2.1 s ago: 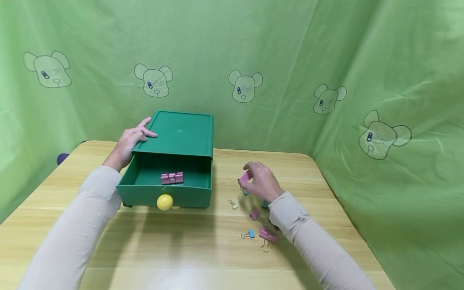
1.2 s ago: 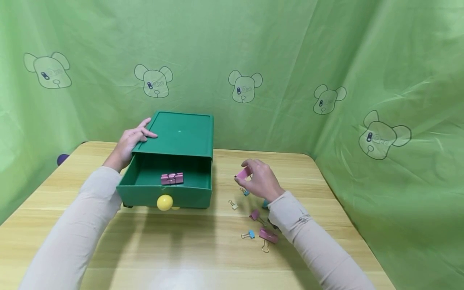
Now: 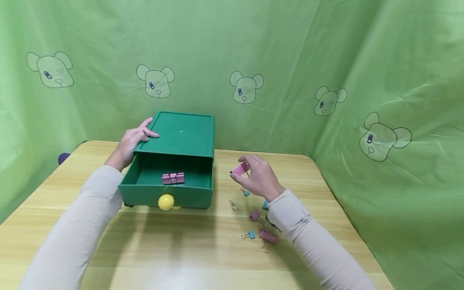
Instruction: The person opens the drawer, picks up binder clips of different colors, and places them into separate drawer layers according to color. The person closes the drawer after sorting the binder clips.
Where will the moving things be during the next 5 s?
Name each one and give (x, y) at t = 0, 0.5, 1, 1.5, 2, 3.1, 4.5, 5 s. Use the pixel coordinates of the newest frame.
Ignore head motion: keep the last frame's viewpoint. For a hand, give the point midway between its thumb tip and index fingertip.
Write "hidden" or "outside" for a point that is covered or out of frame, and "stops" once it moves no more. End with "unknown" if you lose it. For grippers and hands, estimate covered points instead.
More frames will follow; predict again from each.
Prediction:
large pink binder clip: (240, 170) (238, 168) (238, 167) (236, 165) (234, 163) (230, 162) (222, 158) (217, 159)
right hand: (247, 168) (245, 167) (244, 166) (242, 164) (241, 162) (236, 161) (229, 157) (224, 158)

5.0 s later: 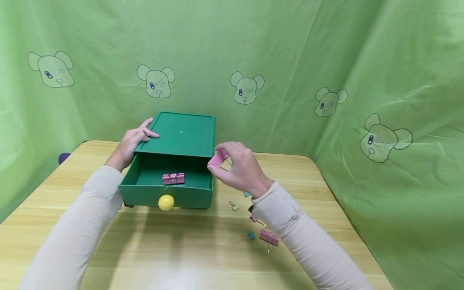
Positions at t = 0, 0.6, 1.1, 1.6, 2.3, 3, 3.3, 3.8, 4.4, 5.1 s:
large pink binder clip: (218, 160) (211, 162) (206, 161) (202, 162) (199, 163) (190, 164) (188, 165) (186, 166) (190, 179) (190, 179)
right hand: (225, 158) (217, 160) (213, 160) (210, 161) (208, 163) (201, 165) (198, 166) (197, 166) (201, 163) (221, 160)

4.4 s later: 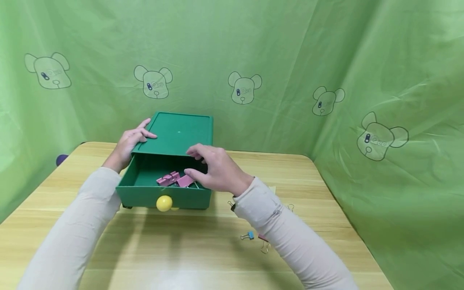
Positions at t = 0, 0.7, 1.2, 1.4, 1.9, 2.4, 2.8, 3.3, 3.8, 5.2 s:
right hand: (199, 163) (218, 160) (232, 163) (236, 165) (244, 173) (251, 185) (254, 196) (257, 209) (257, 214) (259, 203)

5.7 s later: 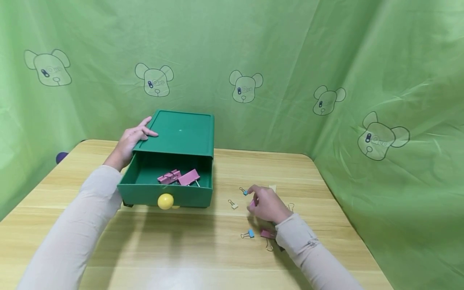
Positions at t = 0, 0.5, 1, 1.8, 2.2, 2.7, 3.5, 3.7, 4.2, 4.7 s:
medium pink binder clip: (252, 205) (251, 201) (251, 199) (250, 197) (250, 193) (249, 189) (247, 181) (247, 178) (244, 174) (242, 171)
right hand: (259, 199) (257, 196) (256, 195) (256, 192) (256, 189) (255, 185) (253, 178) (252, 175) (250, 171) (247, 167)

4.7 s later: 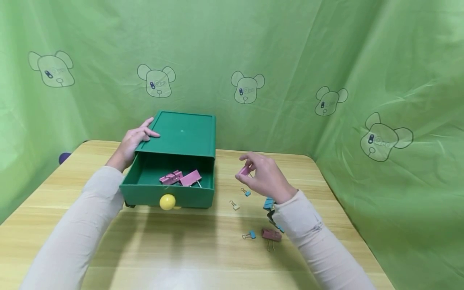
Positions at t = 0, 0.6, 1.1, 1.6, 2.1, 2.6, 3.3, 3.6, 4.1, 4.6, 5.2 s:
medium pink binder clip: (244, 172) (239, 168) (234, 164) (226, 162) (217, 161) (206, 161) (194, 163) (194, 163) (204, 184) stops
right hand: (249, 168) (244, 164) (239, 162) (232, 159) (223, 158) (211, 158) (198, 161) (199, 162) (203, 160) (224, 161) (248, 178)

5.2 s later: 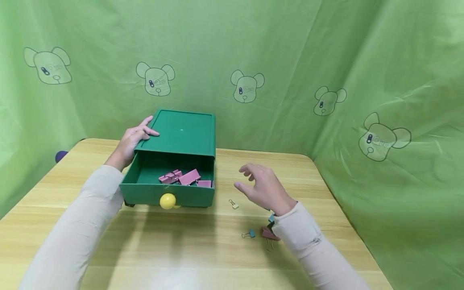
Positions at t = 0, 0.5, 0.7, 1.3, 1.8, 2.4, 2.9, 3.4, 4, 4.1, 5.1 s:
large pink binder clip: (270, 234) (270, 234) (270, 234) (270, 234) (267, 234) (269, 233) (267, 225) (264, 212) (262, 203) (262, 203) (261, 199)
right hand: (248, 178) (262, 198) (267, 208) (277, 231) (279, 230) (280, 229) (277, 221) (271, 211) (267, 202) (267, 202) (266, 198)

